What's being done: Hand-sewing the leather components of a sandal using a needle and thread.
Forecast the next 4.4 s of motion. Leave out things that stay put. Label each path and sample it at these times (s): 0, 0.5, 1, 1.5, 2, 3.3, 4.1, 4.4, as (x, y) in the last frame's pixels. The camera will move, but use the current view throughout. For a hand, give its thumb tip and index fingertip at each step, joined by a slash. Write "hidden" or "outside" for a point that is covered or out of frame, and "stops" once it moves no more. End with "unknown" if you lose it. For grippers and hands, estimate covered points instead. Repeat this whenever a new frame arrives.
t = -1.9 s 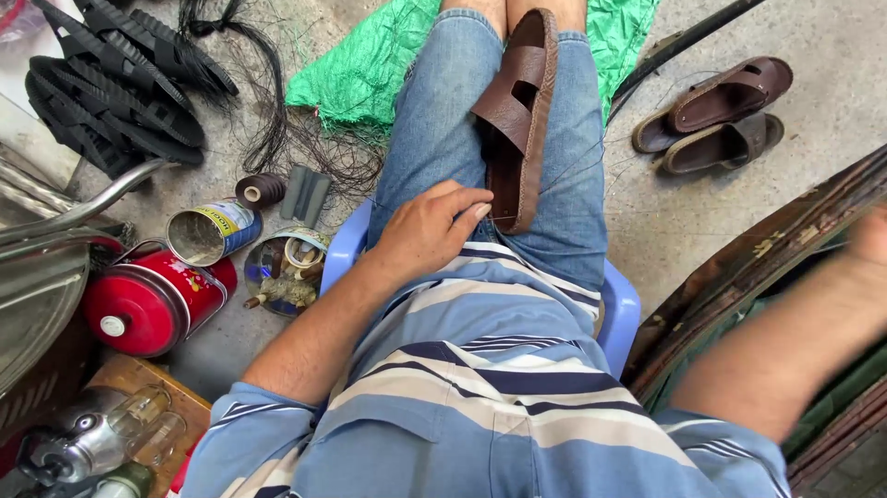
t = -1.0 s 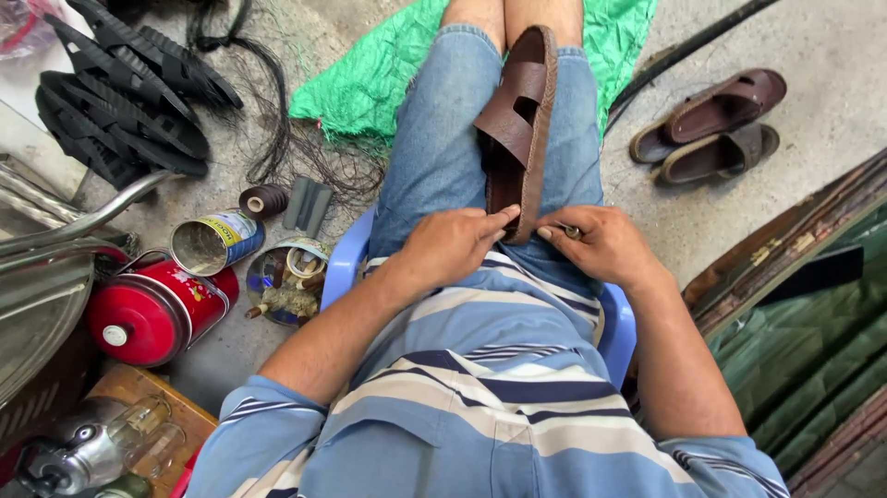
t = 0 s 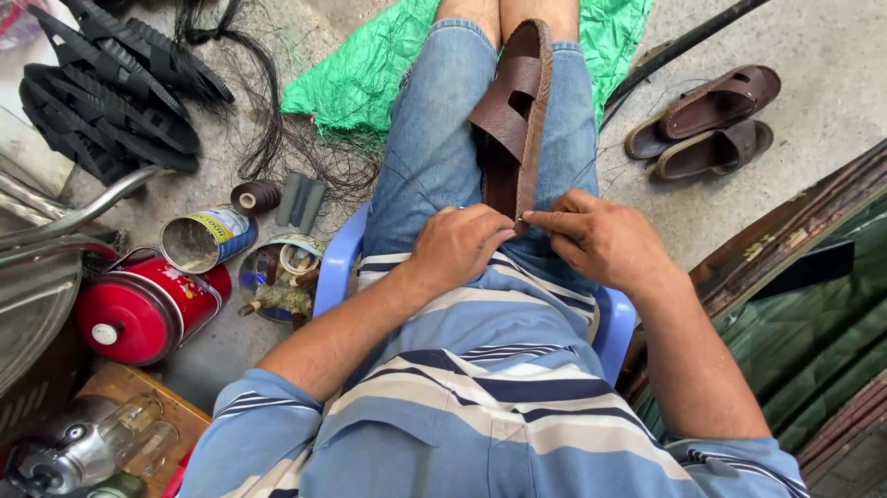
metal sewing awl: (531, 223) (534, 220) (530, 232) (534, 233) (588, 236) (584, 239) (602, 245) (631, 209)
left hand: (509, 232)/(513, 225) (523, 229)/(524, 226) (496, 248)/(494, 247) (512, 236)/(541, 205) (505, 241)/(535, 207) (484, 248)/(488, 221) (536, 255)/(512, 170) (518, 251)/(515, 182)
right hand: (554, 239)/(532, 220) (552, 230)/(536, 217) (546, 251)/(531, 233) (555, 257)/(536, 232) (556, 237)/(555, 229) (555, 240)/(557, 226) (566, 243)/(574, 212) (600, 202)/(606, 188)

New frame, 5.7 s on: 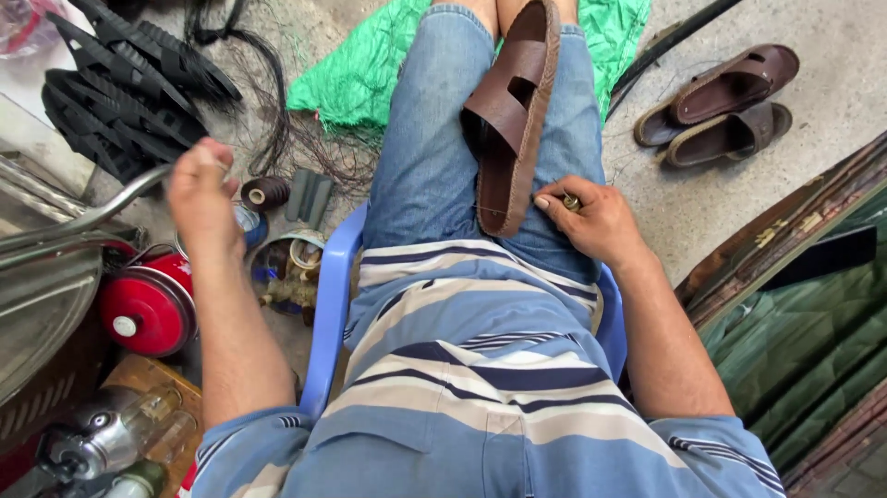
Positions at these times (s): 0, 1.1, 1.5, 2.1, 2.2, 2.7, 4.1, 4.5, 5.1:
metal sewing awl: (568, 202) (564, 222) (563, 224) (570, 225) (568, 232) (540, 209) (531, 226) (523, 220) (574, 227)
thin dark sewing thread: (492, 210) hidden hidden hidden hidden (495, 205) hidden (510, 217) (501, 226)
left hand: (204, 159)/(215, 157) (514, 228)/(503, 188) (504, 227)/(505, 188) (504, 223)/(513, 187) (521, 238)/(528, 209) (364, 157)/(360, 139) (513, 218)/(520, 212) (508, 234)/(525, 200) (505, 238)/(529, 197)
right hand: (541, 204)/(541, 194) (533, 223)/(532, 215) (531, 234)/(539, 217) (541, 232)/(542, 223) (542, 239)/(542, 227) (552, 227)/(541, 205) (532, 239)/(522, 220) (537, 241)/(526, 221) (546, 232)/(546, 226)

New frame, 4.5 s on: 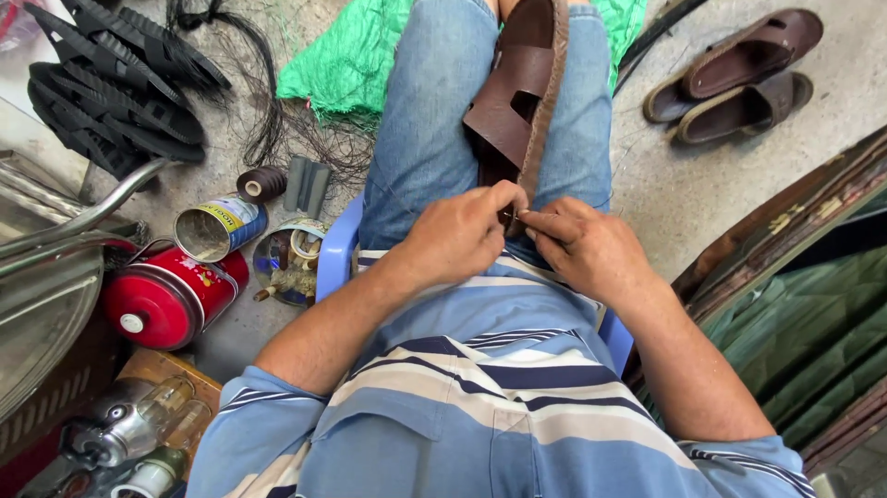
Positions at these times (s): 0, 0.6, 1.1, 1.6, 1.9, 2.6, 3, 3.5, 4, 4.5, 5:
metal sewing awl: (521, 217) (574, 224) (520, 241) (829, 191) (558, 205) (555, 213) (522, 209) (527, 213) (519, 209) (521, 210) (580, 214)
thin dark sewing thread: (507, 216) (498, 225) (490, 232) (493, 217) (492, 217) (489, 215) (487, 214) (494, 218) (500, 222) (506, 210) (498, 214)
left hand: (505, 233)/(522, 197) (502, 237)/(526, 195) (482, 239)/(482, 190) (481, 231)/(487, 209) (475, 255)/(492, 263) (504, 235)/(511, 232) (480, 222)/(475, 204) (516, 219)/(519, 216) (487, 228)/(482, 223) (502, 227)/(513, 197) (506, 210)/(533, 180)
right hand: (535, 240)/(524, 218) (545, 229)/(545, 222) (500, 245)/(488, 229) (841, 154)/(843, 130) (535, 210)/(539, 200) (543, 233)/(528, 201) (543, 227)/(530, 210) (545, 228)/(531, 215) (537, 229)/(529, 210) (533, 229)/(524, 209) (549, 215)/(549, 208)

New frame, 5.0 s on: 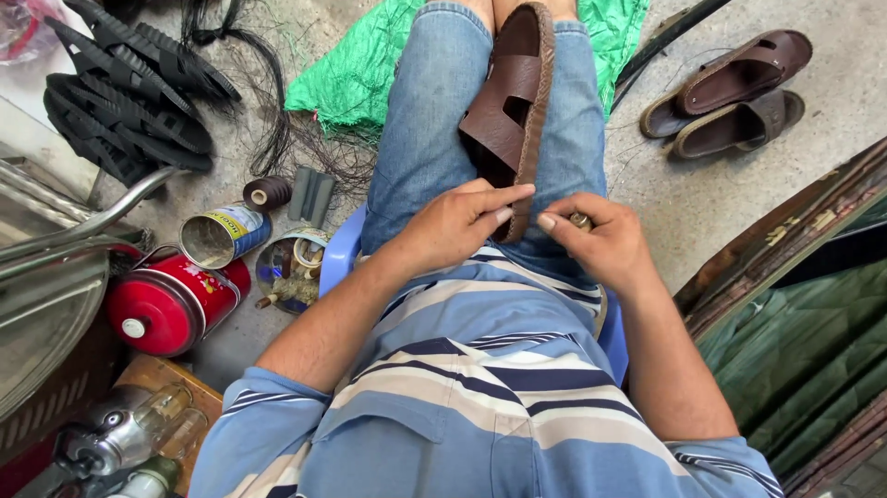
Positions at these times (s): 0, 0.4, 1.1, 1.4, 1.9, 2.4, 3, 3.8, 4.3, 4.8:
metal sewing awl: (577, 220) (541, 234) (564, 216) (566, 216) (575, 217) (521, 214) (530, 210) (526, 211) (573, 216) (520, 219)
left hand: (505, 215)/(531, 187) (483, 247)/(496, 202) (482, 243)/(492, 238) (495, 231)/(506, 204) (481, 216)/(492, 209) (496, 225)/(504, 204) (518, 223)/(521, 217) (502, 216)/(516, 184) (505, 216)/(531, 185) (468, 239)/(480, 187)
right hand: (546, 221)/(546, 214) (523, 239)/(507, 228) (542, 219)/(546, 191) (537, 207)/(534, 200) (540, 227)/(531, 193) (545, 229)/(527, 214) (550, 224)/(536, 211) (538, 230)/(527, 209) (541, 223)/(537, 214) (514, 231)/(500, 225)

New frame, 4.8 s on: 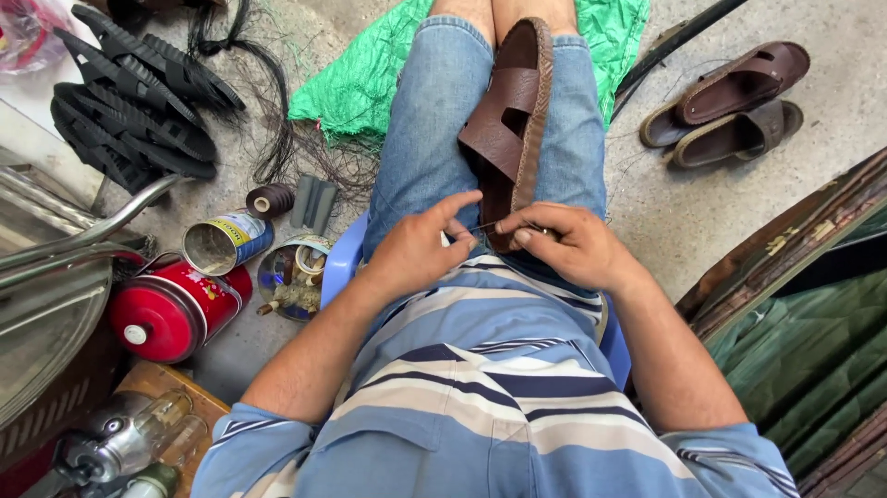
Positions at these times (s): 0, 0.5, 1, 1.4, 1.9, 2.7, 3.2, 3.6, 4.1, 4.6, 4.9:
metal sewing awl: (521, 227) (543, 220) (563, 214) (569, 224) (535, 217) (533, 214) (525, 212) (528, 211) (575, 228) (517, 223) (761, 182)
thin dark sewing thread: (484, 227) (499, 222) (498, 222) (497, 221) (495, 221) (497, 225) (498, 228) (511, 210) (503, 217) (495, 224) (501, 213)
left hand: (469, 247)/(481, 195) (477, 221)/(483, 207) (471, 253)/(487, 251) (504, 231)/(509, 201) (251, 134)/(228, 127) (520, 225)/(525, 220) (481, 232)/(482, 226) (502, 225)/(519, 189) (503, 215)/(534, 190) (486, 230)/(493, 195) (487, 202)/(492, 193)
right hand: (515, 238)/(501, 233) (852, 202)/(844, 201) (540, 217)/(541, 211) (540, 227)/(541, 222) (546, 233)/(533, 214) (551, 226)/(537, 215) (543, 226)/(532, 215) (541, 230)/(529, 212) (553, 238)/(544, 209) (518, 229)/(503, 214) (819, 136)/(823, 154)

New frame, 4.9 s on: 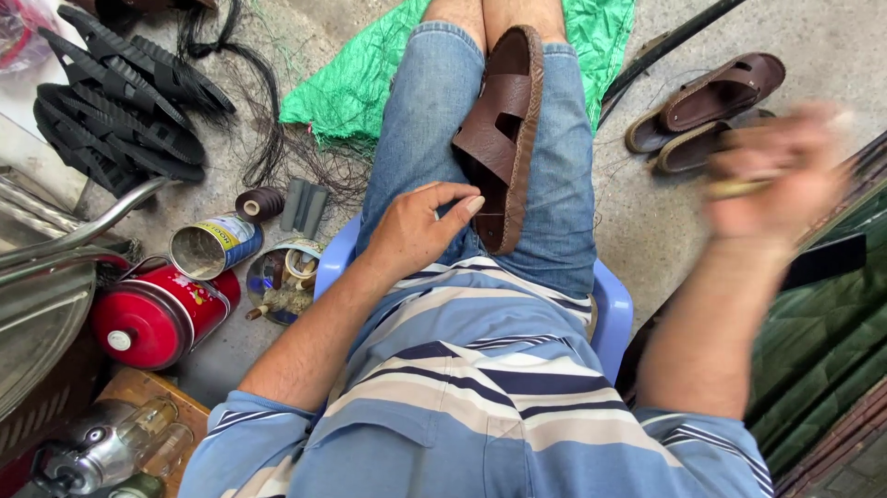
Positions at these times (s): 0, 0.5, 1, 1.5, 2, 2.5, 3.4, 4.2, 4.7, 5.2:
metal sewing awl: (739, 185) (550, 206) (559, 215) (529, 207) (520, 209) (518, 204) hidden (504, 218) (596, 163) (556, 207)
thin dark sewing thread: (491, 214) (490, 212) (489, 209) (488, 206) (505, 220) (510, 208) hidden (485, 215) (494, 204) (490, 212)
left hand: (477, 203)/(482, 194) (474, 247)/(487, 247) (489, 224)/(502, 203) (264, 123)/(250, 114) (503, 223)/(505, 214) (509, 220)/(514, 212) (499, 207)/(529, 183) (476, 217)/(477, 172) (481, 200)/(485, 180) (473, 244)/(479, 213)
right hand: (792, 141)/(796, 159) (531, 207)/(533, 195) (529, 215)/(529, 208) (543, 223)/(530, 205) (545, 229)/(525, 210) (536, 223)/(527, 208) (581, 237)/(551, 212) (499, 227)/(494, 212) (583, 164)/(584, 160) (544, 209)/(545, 169)

